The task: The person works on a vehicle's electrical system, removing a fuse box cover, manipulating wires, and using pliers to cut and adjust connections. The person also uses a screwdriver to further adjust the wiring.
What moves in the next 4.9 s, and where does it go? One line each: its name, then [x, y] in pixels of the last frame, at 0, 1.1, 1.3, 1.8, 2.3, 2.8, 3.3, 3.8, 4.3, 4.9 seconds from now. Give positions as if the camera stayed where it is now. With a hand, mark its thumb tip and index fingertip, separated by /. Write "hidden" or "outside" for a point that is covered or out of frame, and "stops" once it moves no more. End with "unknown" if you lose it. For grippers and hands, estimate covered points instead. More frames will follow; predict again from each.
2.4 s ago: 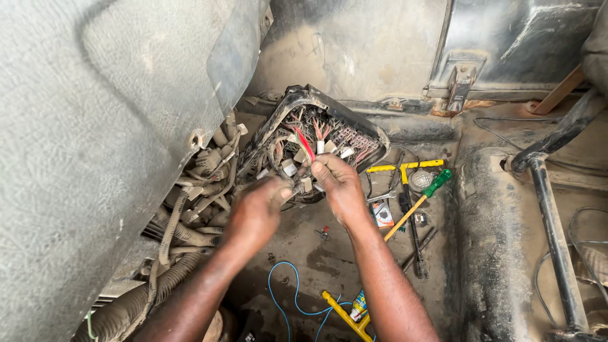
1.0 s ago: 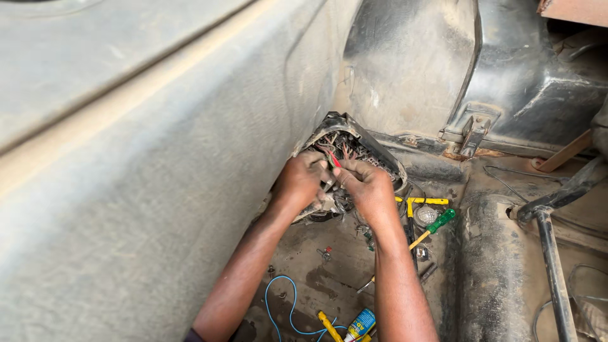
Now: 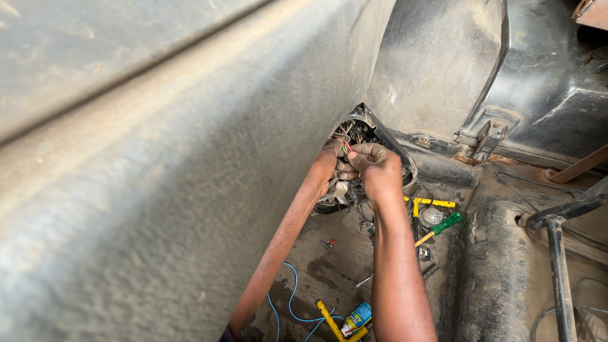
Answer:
black fuse box with wiring: [363, 152] [361, 153] [359, 156] [351, 151] stops
left hand: [337, 138]/[343, 142] [332, 143]/[337, 148] [331, 142]/[336, 148] [326, 144]/[329, 145] [324, 145]/[325, 149] [325, 147]/[329, 152] [329, 147]/[332, 151] [331, 148]/[330, 151] [332, 160]/[333, 158] [322, 141]/[327, 153]
right hand: [350, 152]/[348, 150] [349, 160]/[344, 152] [344, 174]/[343, 162] [338, 157]/[338, 162] [345, 146]/[347, 147] [333, 149]/[335, 155] [337, 153]/[333, 153] [339, 158]/[342, 143] [345, 162]/[339, 144] [345, 165]/[348, 139]

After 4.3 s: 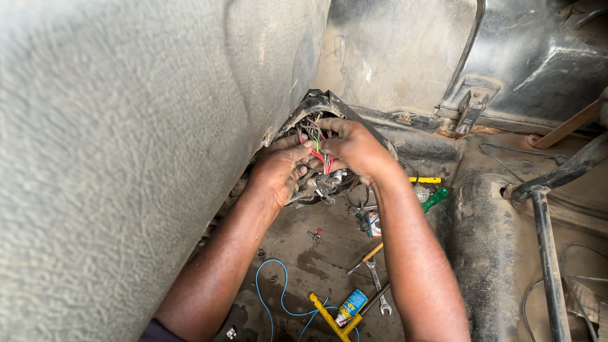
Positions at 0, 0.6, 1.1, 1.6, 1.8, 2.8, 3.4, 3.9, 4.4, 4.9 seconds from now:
black fuse box with wiring: [325, 141] [326, 136] [329, 130] [337, 132] [334, 134] [318, 172] [330, 189] [353, 135] [350, 142] [337, 150]
left hand: [308, 144]/[309, 142] [294, 125]/[302, 137] [302, 141]/[311, 141] [298, 143]/[310, 146] [300, 136]/[302, 146] [308, 215]/[316, 213] [292, 258]/[296, 254] [316, 180]/[321, 174] [317, 158]/[312, 152] [342, 253]/[347, 248]
right hand: [321, 146]/[314, 126] [323, 149]/[324, 120] [328, 148]/[333, 136] [321, 149]/[326, 131] [328, 149]/[340, 131] [332, 214]/[360, 178] [342, 239]/[349, 228] [350, 157]/[373, 133] [348, 148]/[360, 130] unknown

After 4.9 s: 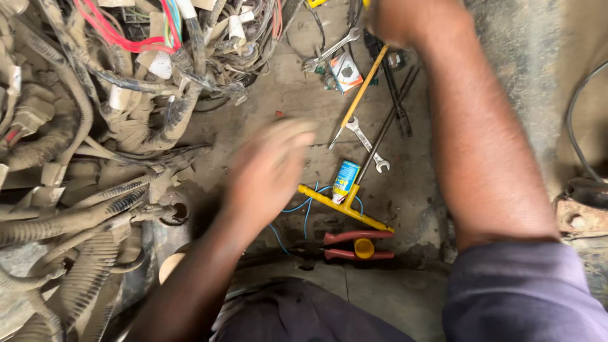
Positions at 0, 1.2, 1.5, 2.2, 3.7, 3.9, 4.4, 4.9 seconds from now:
red-handled pliers: [342, 246] [342, 246] [342, 246] [361, 235] [159, 240] [202, 160] outside outside
black connector with wire leads: hidden [354, 49] [329, 105] hidden [149, 128] [77, 135] [155, 185] [127, 158]
left hand: [294, 141]/[297, 131] [364, 83]/[352, 52] [333, 105]/[336, 108] [324, 252]/[332, 227] [161, 167]/[161, 141] [69, 176]/[85, 159] [54, 185]/[46, 135] [72, 170]/[63, 152]

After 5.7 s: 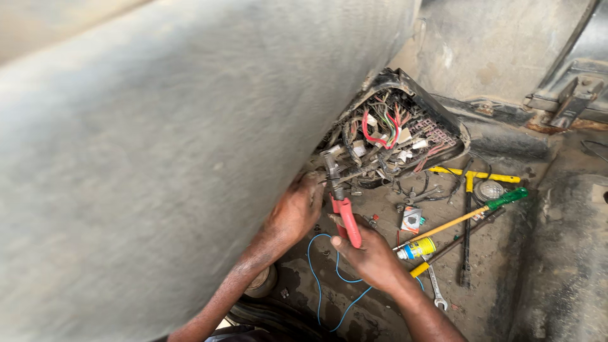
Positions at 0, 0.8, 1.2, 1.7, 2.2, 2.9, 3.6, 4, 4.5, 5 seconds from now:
red-handled pliers: [342, 203] [341, 214] [325, 229] [329, 240] [345, 220] [331, 220] [363, 208] [339, 213] [344, 220] [337, 215]
black connector with wire leads: [313, 195] [310, 198] [307, 199] [303, 203] [310, 207] [310, 209] [307, 229] [306, 206] [314, 208] [319, 201]
left hand: [320, 183]/[317, 179] [320, 202]/[324, 200] [313, 198]/[312, 206] [308, 205]/[300, 215] [313, 212]/[312, 203] [332, 218]/[324, 215] [306, 195]/[316, 193] [313, 199]/[314, 191] [324, 212]/[327, 208] [342, 208]/[329, 206]
right hand: [335, 240]/[338, 218] [352, 241]/[350, 219] [331, 278]/[311, 261] [348, 292]/[316, 281] [355, 251]/[350, 224] [333, 270]/[316, 248] [365, 256]/[359, 222] [359, 249]/[354, 219] [358, 242]/[350, 220] [337, 271]/[320, 243]

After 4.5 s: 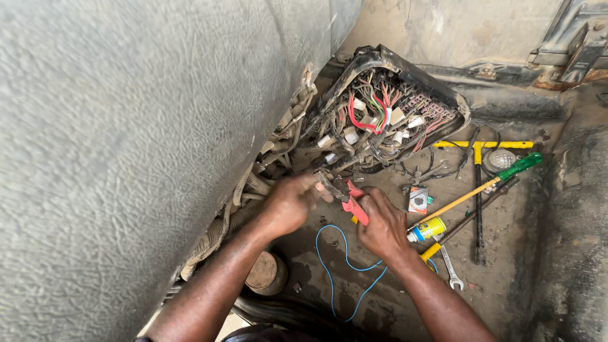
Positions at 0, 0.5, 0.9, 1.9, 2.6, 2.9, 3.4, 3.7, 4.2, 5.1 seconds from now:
black fuse box with wiring: [385, 107] [385, 107] [385, 107] [385, 107] [385, 107] [385, 107] [410, 106] [402, 111] [417, 109] [424, 140]
red-handled pliers: [348, 199] [340, 194] [344, 193] [353, 196] [452, 203] [508, 161] [367, 192] [389, 190] [447, 121] [461, 182]
black connector with wire leads: [315, 188] [321, 180] [325, 175] [333, 181] [333, 211] [370, 290] stops
left hand: [326, 192]/[330, 188] [344, 186]/[331, 186] [338, 191]/[324, 188] [361, 196]/[343, 191] [371, 236]/[350, 235] [382, 275]/[379, 256] [356, 108]/[366, 100] [354, 123]/[355, 113] [371, 132]/[372, 132] [385, 162]/[384, 158]
right hand: [363, 219]/[354, 198] [343, 249]/[325, 224] [344, 244]/[329, 217] [355, 243]/[340, 224] [396, 226]/[399, 202] [436, 205]/[438, 195] [347, 234]/[344, 216] [377, 226]/[370, 204] [486, 168]/[480, 152] [507, 228]/[506, 223]

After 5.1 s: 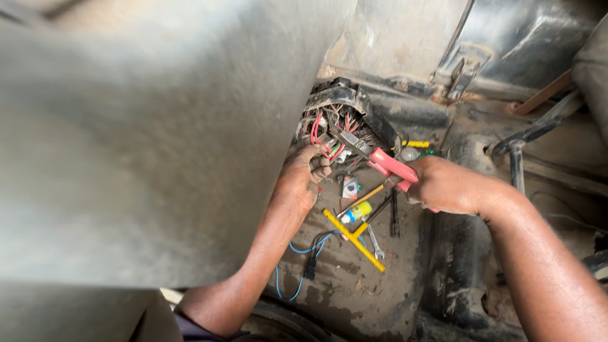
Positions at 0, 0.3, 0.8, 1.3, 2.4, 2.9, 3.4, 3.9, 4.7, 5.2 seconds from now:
black fuse box with wiring: [342, 119] [340, 113] [340, 114] [340, 112] [332, 110] [331, 101] [330, 106] [325, 107] [325, 112] [337, 110]
red-handled pliers: [376, 159] [371, 154] [368, 155] [357, 160] [349, 158] [340, 154] [331, 166] [332, 153] [328, 152] [321, 160]
left hand: [319, 145]/[318, 142] [319, 142]/[326, 139] [331, 148]/[340, 152] [330, 160]/[341, 163] [319, 160]/[323, 163] [324, 148]/[320, 155] [326, 146]/[315, 157] [297, 145]/[302, 149] [318, 149]/[312, 151] [315, 143]/[308, 143]
right hand: [407, 193]/[408, 191] [398, 188]/[403, 184] [410, 184]/[403, 178] [411, 186]/[371, 167] [397, 179]/[363, 166] [387, 175]/[379, 177] [354, 210]/[329, 198] [358, 185]/[342, 171] [358, 185]/[339, 184] [331, 205]/[310, 185]

